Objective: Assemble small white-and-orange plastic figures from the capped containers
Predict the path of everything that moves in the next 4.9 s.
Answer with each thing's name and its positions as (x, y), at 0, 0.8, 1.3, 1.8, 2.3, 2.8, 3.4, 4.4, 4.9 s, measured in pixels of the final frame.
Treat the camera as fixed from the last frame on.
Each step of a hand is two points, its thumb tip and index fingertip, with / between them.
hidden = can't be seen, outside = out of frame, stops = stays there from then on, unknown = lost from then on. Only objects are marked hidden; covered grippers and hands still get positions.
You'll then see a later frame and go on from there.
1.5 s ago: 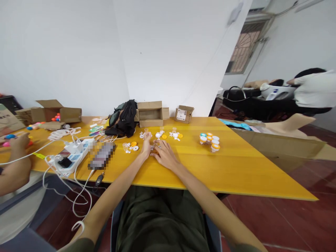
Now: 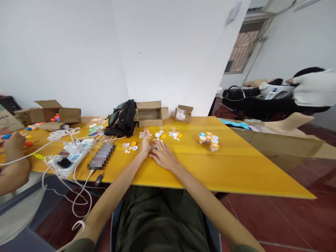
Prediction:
left hand: (147, 131)/(146, 133) (145, 130)/(145, 130) (145, 130)/(146, 130) (150, 134)/(151, 139) (149, 134)/(151, 139) (148, 134)/(150, 138) (149, 133)/(152, 138) (154, 135)/(157, 138) (170, 150)/(173, 151)
right hand: (150, 155)/(150, 154) (146, 156)/(146, 154) (148, 153)/(148, 152) (165, 142)/(161, 143) (166, 145)/(160, 144) (166, 146)/(159, 144) (162, 148)/(157, 148) (195, 146)/(191, 143) (210, 147)/(212, 144)

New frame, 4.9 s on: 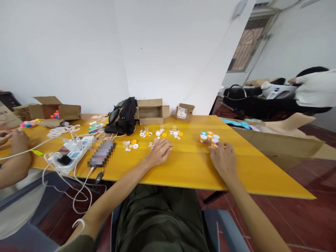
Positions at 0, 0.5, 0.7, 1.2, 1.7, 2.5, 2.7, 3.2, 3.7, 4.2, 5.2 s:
orange container cap with white insert: (214, 146) (180, 155) (177, 155) (176, 157) (175, 161) (175, 159) (174, 159) (175, 159) (176, 160) stops
clear plastic cup: hidden (185, 157) (182, 156) (181, 159) (179, 161) (179, 159) (179, 159) (179, 159) (179, 160) (181, 158) (184, 157)
left hand: (170, 148)/(173, 150) (181, 160)/(181, 152) (180, 159)/(179, 153) (177, 163)/(176, 156) (177, 165)/(175, 160) (178, 163)/(175, 160) (178, 163)/(174, 162) (179, 163)/(173, 163) stops
right hand: (210, 146)/(212, 144) (178, 158)/(179, 153) (173, 160)/(175, 154) (176, 161)/(178, 157) (176, 158)/(176, 159) (177, 155)/(177, 157) (177, 156)/(177, 159) (177, 159)/(176, 160) (178, 159)/(174, 158) (177, 159)/(176, 158) (179, 158)/(177, 152)

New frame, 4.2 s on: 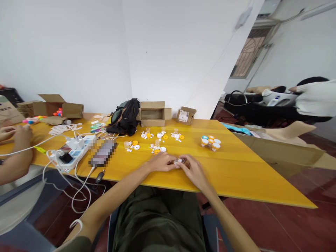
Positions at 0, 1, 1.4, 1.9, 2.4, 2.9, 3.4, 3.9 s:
clear plastic cup: (181, 161) (185, 160) (185, 147) hidden hidden hidden hidden hidden
right hand: (177, 161)/(177, 161) (179, 160)/(178, 154) (179, 148)/(179, 146) (172, 142)/(165, 141) (169, 144)/(163, 145) (165, 144)/(159, 143) (167, 145)/(159, 142) (170, 144)/(162, 144)

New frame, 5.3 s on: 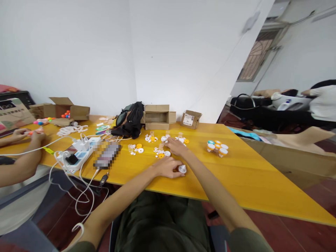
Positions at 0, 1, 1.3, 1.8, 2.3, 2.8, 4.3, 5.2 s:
orange container cap with white insert: (182, 169) (182, 169) (182, 170) (182, 170) (181, 170) (181, 166) (179, 162) (179, 162)
left hand: (184, 176)/(178, 172) (184, 176)/(178, 171) (184, 176)/(178, 171) (183, 176)/(178, 172) (183, 177)/(178, 172) (182, 172)/(178, 167) (180, 167)/(181, 162) (180, 165)/(181, 163)
right hand: (170, 147)/(161, 145) (173, 145)/(165, 145) (174, 146)/(165, 145) (179, 149)/(176, 148) (176, 152)/(172, 145) (184, 153)/(182, 152) (178, 163)/(180, 164) (179, 162)/(179, 163)

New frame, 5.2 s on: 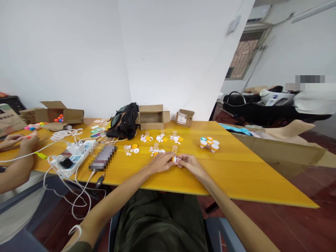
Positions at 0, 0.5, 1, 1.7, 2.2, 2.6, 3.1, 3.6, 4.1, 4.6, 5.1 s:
small white plastic figure parts: (177, 160) (180, 157) (183, 154) (175, 154) (171, 150) (171, 150) (171, 152) (171, 151) (173, 151) stops
left hand: (176, 162)/(177, 160) (174, 163)/(175, 157) (175, 165)/(176, 158) (174, 158)/(178, 150) (173, 154)/(172, 150) (173, 155)/(171, 150) (175, 156)/(172, 152) (174, 155)/(172, 154) (175, 153)/(175, 153) stops
right hand: (174, 160)/(175, 161) (177, 157)/(176, 157) (181, 155)/(181, 154) (176, 155)/(172, 152) (170, 164)/(169, 160) (176, 159)/(175, 156) (171, 163)/(171, 156) (172, 152)/(172, 154) (174, 151)/(174, 155) stops

